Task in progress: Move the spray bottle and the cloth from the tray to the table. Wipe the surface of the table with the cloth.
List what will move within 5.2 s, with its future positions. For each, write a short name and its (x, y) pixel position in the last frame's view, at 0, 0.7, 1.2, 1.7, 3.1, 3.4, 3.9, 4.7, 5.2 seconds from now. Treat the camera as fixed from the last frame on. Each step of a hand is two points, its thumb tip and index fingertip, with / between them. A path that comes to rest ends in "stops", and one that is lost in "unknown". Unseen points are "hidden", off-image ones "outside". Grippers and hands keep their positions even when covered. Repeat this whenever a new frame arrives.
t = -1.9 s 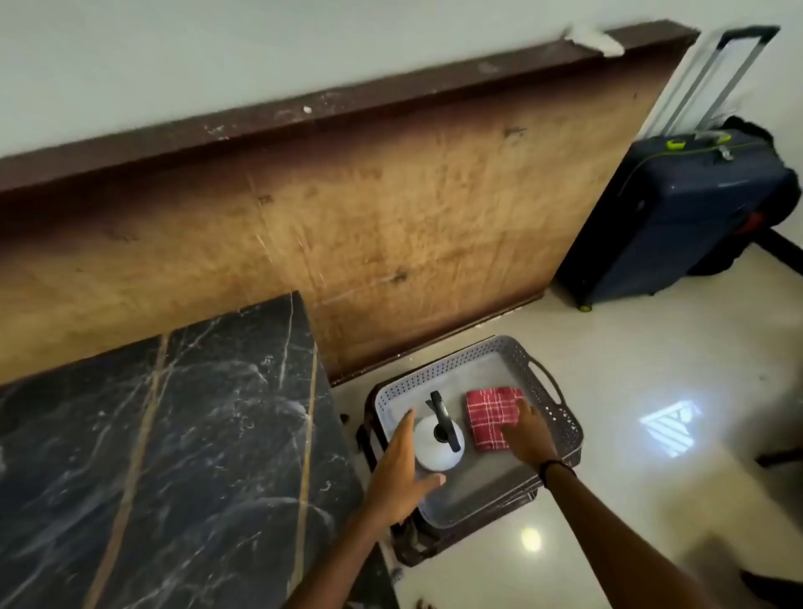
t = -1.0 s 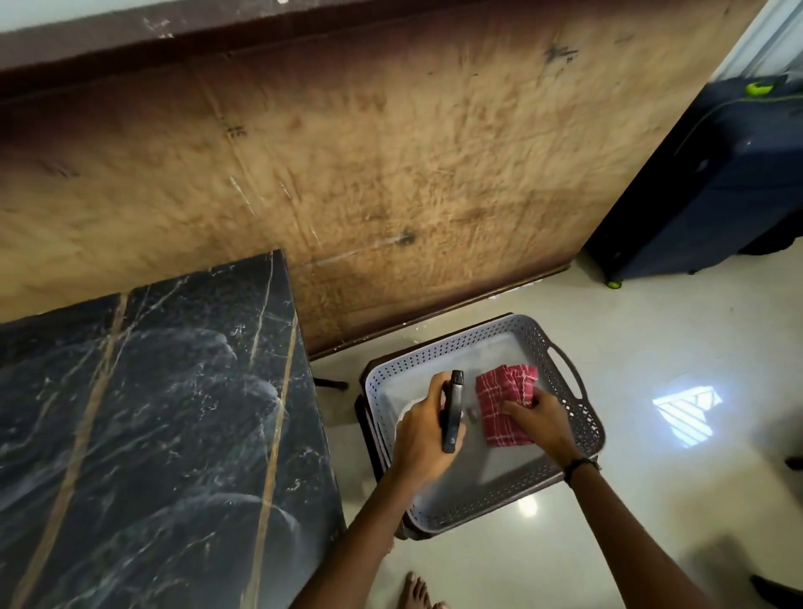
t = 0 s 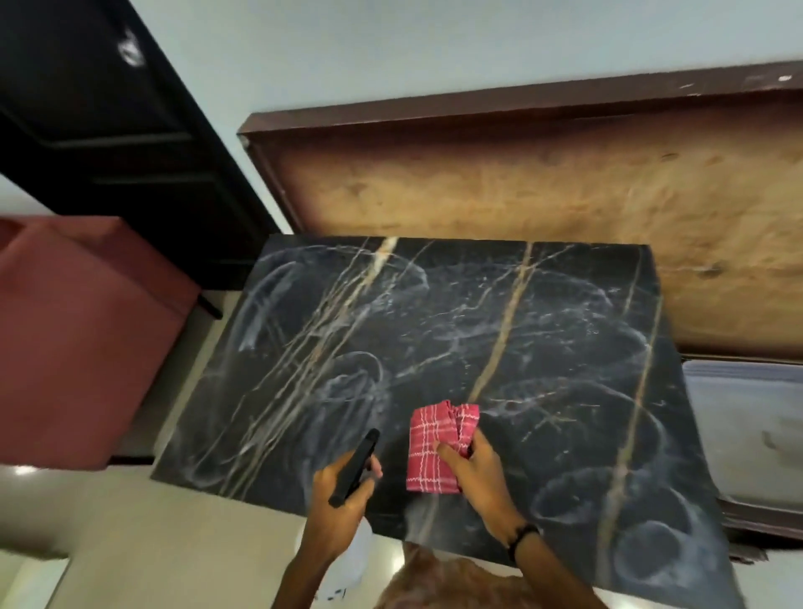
white spray bottle with black trigger: (344, 521) (261, 522) (248, 521) (235, 530) (211, 494) (116, 480) (52, 480) (53, 460) (53, 455)
red checked cloth: (439, 447) (336, 430) (336, 430) (336, 430) (328, 432) (251, 419) (196, 459) (208, 427) (224, 462)
left hand: (373, 477)/(378, 478) (320, 468)/(305, 486) (315, 466)/(308, 466) (311, 486)/(304, 466) (271, 438)/(266, 443) (167, 433)/(161, 436) (97, 429)/(91, 434) (93, 414)/(90, 419) (82, 407)/(99, 409)
right hand: (437, 446)/(443, 426) (403, 444)/(404, 433) (387, 445)/(381, 435) (376, 458)/(366, 451) (339, 433)/(354, 424) (260, 425)/(267, 411) (192, 488)/(213, 453) (210, 452)/(223, 420) (230, 487)/(236, 453)

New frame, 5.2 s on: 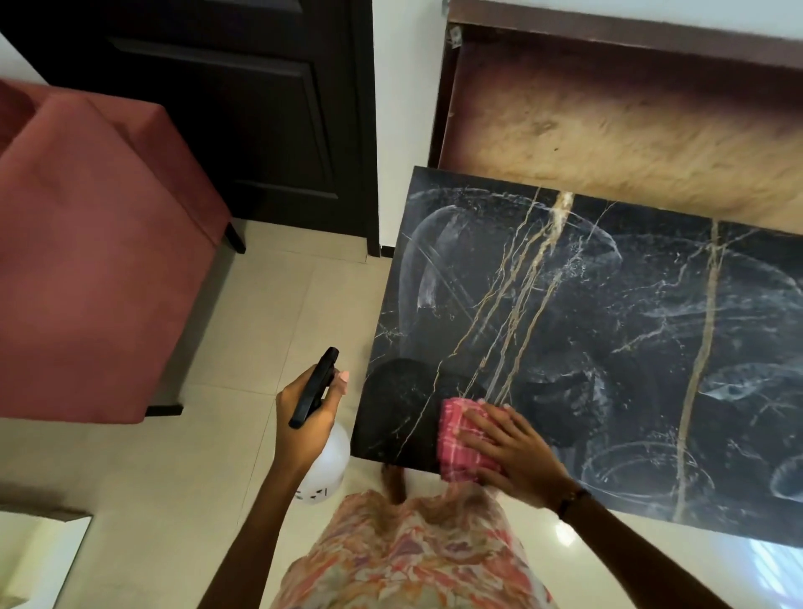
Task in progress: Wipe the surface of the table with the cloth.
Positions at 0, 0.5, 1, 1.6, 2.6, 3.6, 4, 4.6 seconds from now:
white spray bottle with black trigger: (319, 437) (330, 417) (356, 382) (385, 347) (403, 296) (414, 256) (420, 247) (425, 240)
red checked cloth: (468, 439) (401, 431) (400, 339) (416, 295) (462, 297) (430, 197) (474, 196) (459, 206)
left hand: (345, 377)/(345, 378) (358, 358)/(359, 362) (374, 331)/(379, 334) (403, 298)/(407, 302) (419, 251)/(421, 256) (426, 218)/(429, 223) (433, 208)/(433, 217) (438, 195)/(430, 220)
right hand: (470, 465)/(458, 426) (401, 464)/(391, 425) (395, 368)/(397, 344) (413, 323)/(415, 301) (464, 325)/(452, 297) (425, 221)/(428, 202) (474, 215)/(473, 199) (461, 232)/(455, 210)

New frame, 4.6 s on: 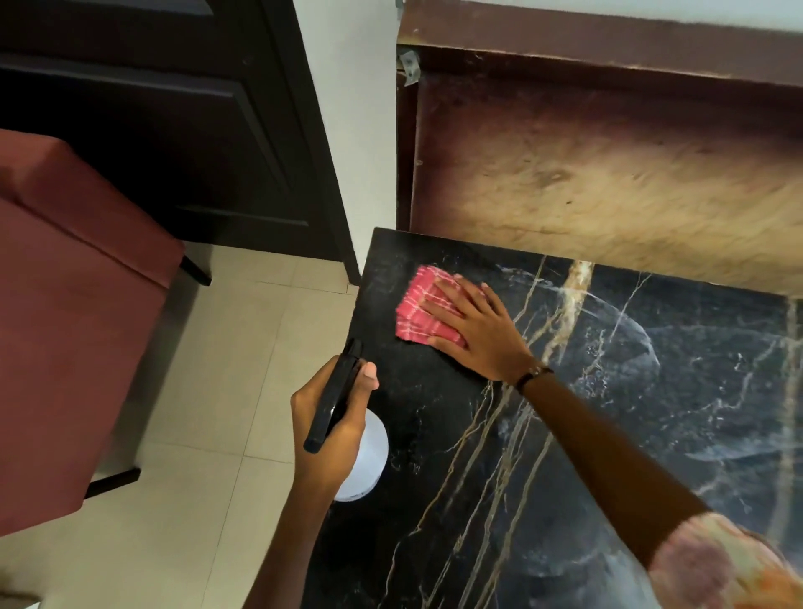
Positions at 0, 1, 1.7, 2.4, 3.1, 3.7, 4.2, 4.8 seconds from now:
white spray bottle with black trigger: (350, 433) (485, 425) (525, 457) (546, 532) outside outside outside outside
red checked cloth: (429, 305) (523, 269) (555, 281) (542, 337) (536, 398) (585, 469) outside outside
left hand: (368, 366)/(370, 371) (512, 361)/(482, 364) (541, 392)/(535, 408) (566, 466)/(558, 462) outside/(563, 596) outside outside outside
right hand: (433, 336)/(428, 298) (518, 294)/(518, 266) (545, 308)/(546, 277) (539, 369)/(537, 334) (535, 435)/(531, 394) (581, 510)/(577, 460) outside/(596, 604) outside

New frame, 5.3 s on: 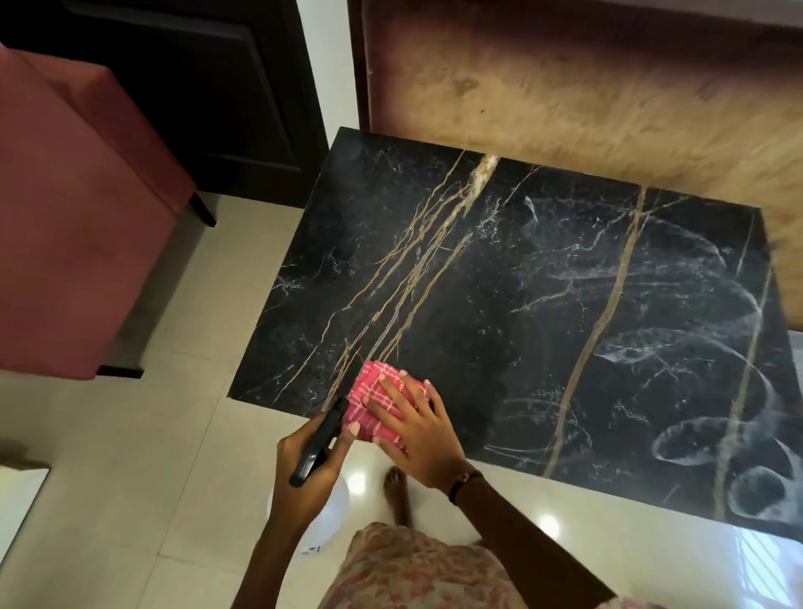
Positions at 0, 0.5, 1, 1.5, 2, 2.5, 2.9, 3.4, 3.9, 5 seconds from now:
white spray bottle with black trigger: (315, 485) (341, 486) (385, 473) (451, 447) (490, 414) (503, 382) (505, 360) (512, 311) (521, 266) (528, 229)
red checked cloth: (381, 403) (442, 377) (536, 402) (589, 442) (579, 437) (521, 362) (569, 298) (587, 289) (540, 275) (509, 174)
left hand: (357, 428)/(358, 420) (385, 431)/(384, 425) (428, 426)/(431, 430) (490, 400)/(487, 408) (525, 369)/(534, 372) (540, 339)/(538, 343) (538, 317)/(541, 321) (543, 275)/(543, 282) (552, 232)/(555, 238) (555, 193)/(545, 212)
right hand: (377, 439)/(374, 405) (437, 409)/(442, 377) (535, 431)/(537, 396) (592, 474)/(581, 432) (584, 469)/(567, 429) (526, 393)/(512, 362) (571, 321)/(564, 297) (591, 313)/(583, 283) (548, 297)/(534, 271) (509, 192)/(504, 175)

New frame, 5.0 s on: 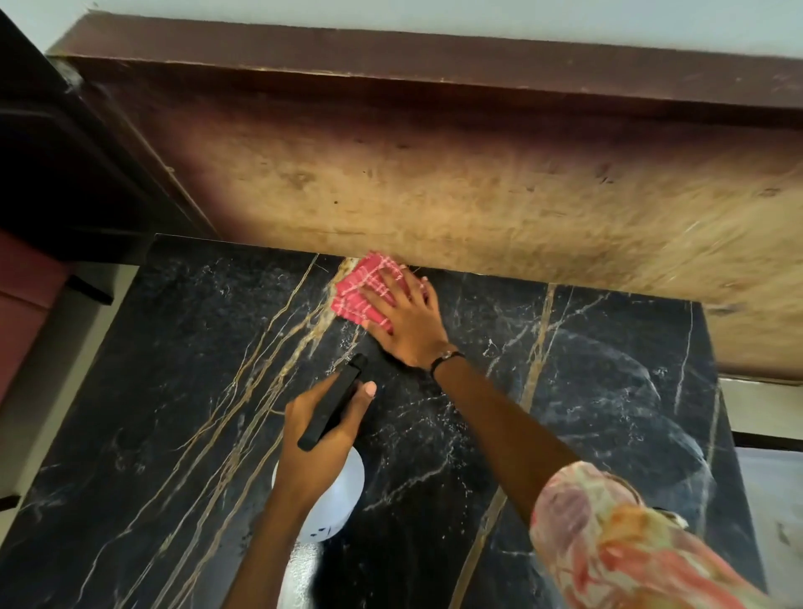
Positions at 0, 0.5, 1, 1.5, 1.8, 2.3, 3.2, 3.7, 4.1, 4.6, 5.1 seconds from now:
white spray bottle with black trigger: (325, 460) (354, 446) (366, 448) (400, 460) (456, 492) (520, 569) outside outside outside outside outside
red checked cloth: (369, 291) (484, 284) (560, 320) (565, 369) (583, 305) (633, 398) (546, 465) (633, 526) outside outside outside
left hand: (371, 387)/(366, 409) (403, 377)/(397, 395) (425, 381)/(409, 404) (463, 397)/(447, 422) (504, 421)/(502, 447) (566, 490)/(559, 510) outside outside outside outside outside
right hand: (366, 320)/(367, 288) (478, 308)/(485, 279) (557, 346)/(564, 312) (563, 406)/(561, 362) (574, 330)/(576, 296) (637, 433)/(623, 391) (550, 512)/(534, 462) (642, 574)/(621, 515) outside outside outside

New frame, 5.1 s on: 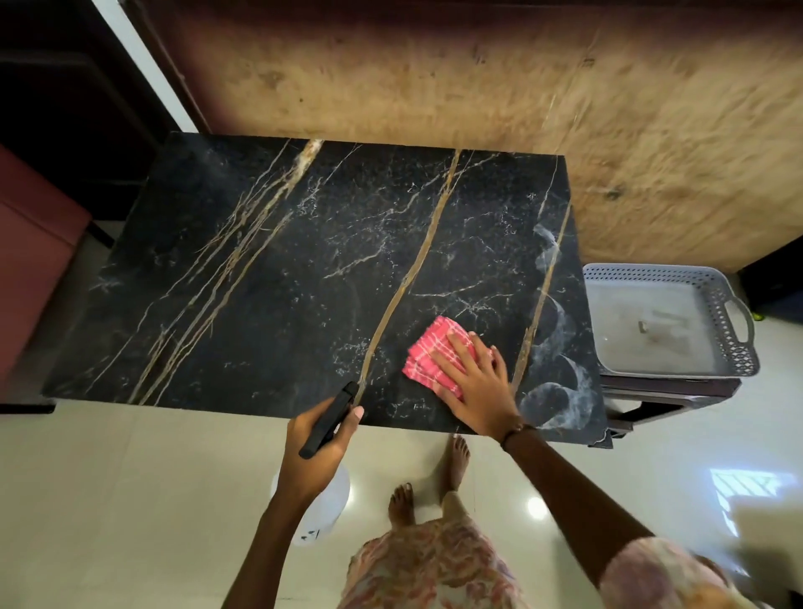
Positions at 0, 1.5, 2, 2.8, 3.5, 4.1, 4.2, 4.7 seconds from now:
white spray bottle with black trigger: (317, 468) (463, 391) (497, 349) (505, 292) (504, 244) (484, 220) (476, 216) (366, 183)
red checked cloth: (440, 357) (558, 412) (521, 326) (544, 291) (541, 220) (533, 184) (547, 173) (459, 150)
left hand: (359, 411)/(360, 412) (501, 349)/(501, 359) (531, 309)/(532, 316) (534, 254)/(533, 263) (532, 209)/(529, 218) (512, 183)/(506, 195) (504, 179)/(497, 193) (397, 149)/(393, 165)
right hand: (436, 385)/(435, 354) (562, 446)/(551, 408) (520, 355)/(509, 324) (551, 314)/(536, 286) (548, 241)/(538, 218) (536, 204)/(529, 184) (548, 192)/(545, 175) (455, 159)/(465, 143)

